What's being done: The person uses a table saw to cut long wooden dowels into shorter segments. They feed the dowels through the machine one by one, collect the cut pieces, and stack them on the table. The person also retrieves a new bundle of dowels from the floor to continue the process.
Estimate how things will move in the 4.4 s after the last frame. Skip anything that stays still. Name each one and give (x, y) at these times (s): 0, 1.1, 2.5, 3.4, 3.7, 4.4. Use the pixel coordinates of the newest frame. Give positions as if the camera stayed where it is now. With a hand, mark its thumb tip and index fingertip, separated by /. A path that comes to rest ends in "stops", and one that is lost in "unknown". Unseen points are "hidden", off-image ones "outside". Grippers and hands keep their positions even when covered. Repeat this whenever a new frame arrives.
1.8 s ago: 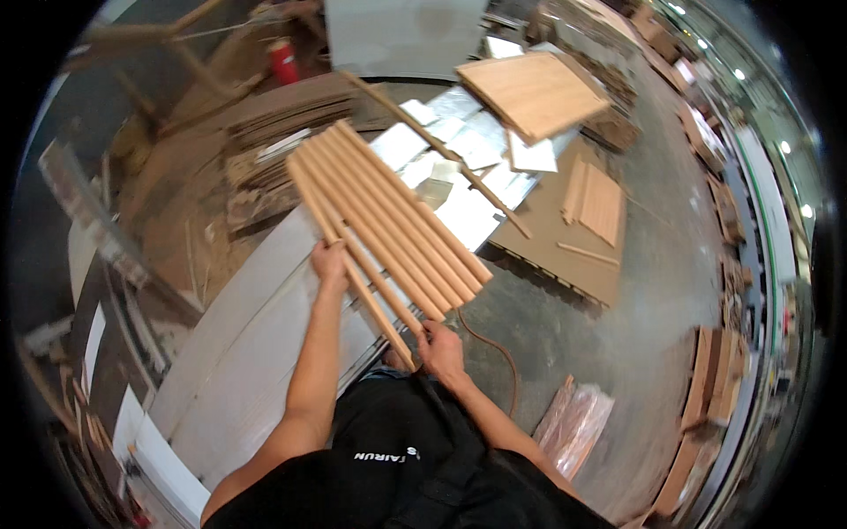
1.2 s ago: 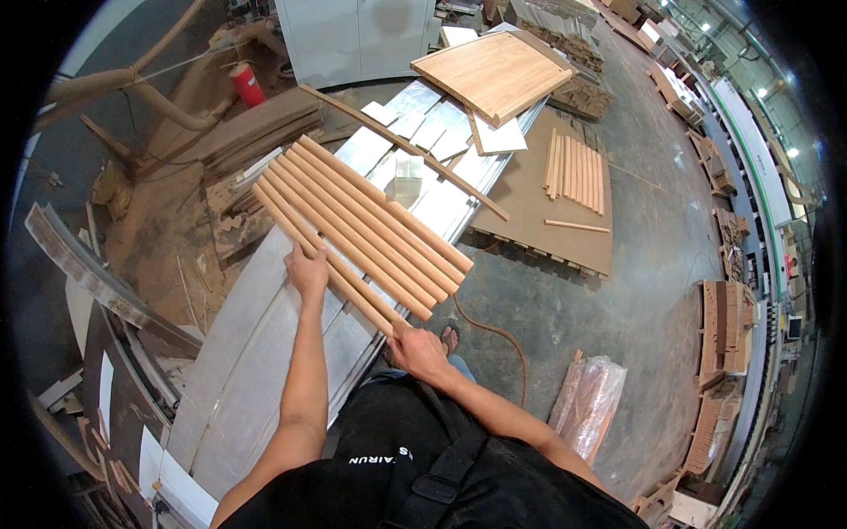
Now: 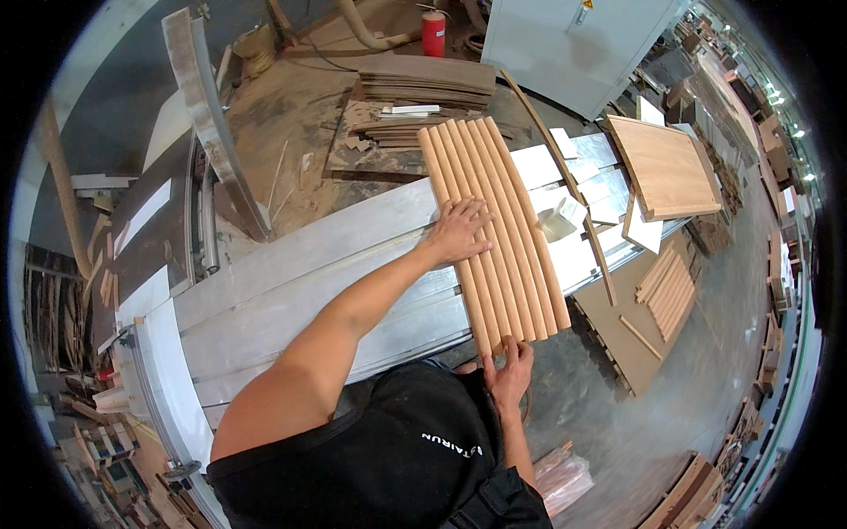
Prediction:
pair of short wooden dowels: (461, 245) (453, 248) (498, 270) stops
left hand: (490, 246)/(490, 216) (483, 245)/(482, 209) (623, 342)/(626, 312) (625, 521)/(626, 521) (600, 492)/(601, 485) (558, 481)/(560, 483)
right hand: (488, 356)/(510, 339) (523, 278)/(537, 272) (469, 492)/(462, 494) (482, 488)/(479, 481) (507, 519)/(501, 517) (532, 500)/(530, 500)

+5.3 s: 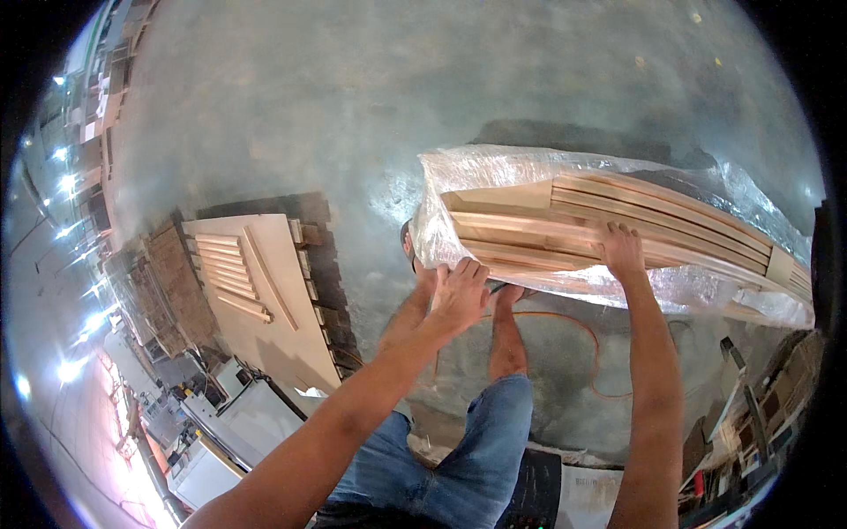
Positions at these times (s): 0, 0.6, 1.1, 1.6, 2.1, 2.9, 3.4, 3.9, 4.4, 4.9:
long wooden dowel: (602, 241) (641, 302) (610, 406) outside outside outside outside outside outside outside
left hand: (484, 294)/(484, 276) (353, 266)/(395, 247) (215, 296)/(226, 297) (184, 231)/(179, 212) outside unknown
right hand: (596, 245)/(604, 227) (487, 301)/(499, 284) (516, 414)/(535, 403) outside outside outside outside outside outside outside

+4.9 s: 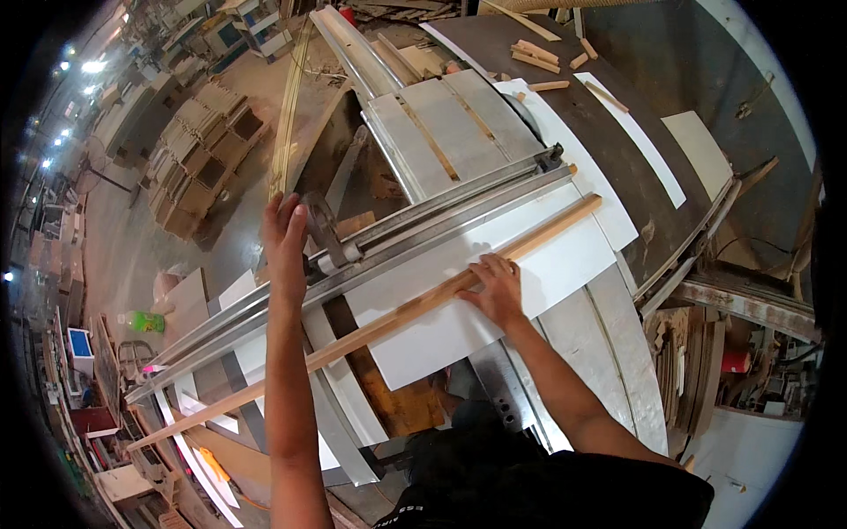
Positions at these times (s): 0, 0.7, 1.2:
long wooden dowel: (401, 316) (394, 284) (397, 276)
left hand: (299, 205)/(280, 194) (410, 285)/(386, 240) (409, 282)/(385, 244)
right hand: (460, 294)/(473, 266) (427, 276)/(440, 248) (501, 224)/(529, 208)

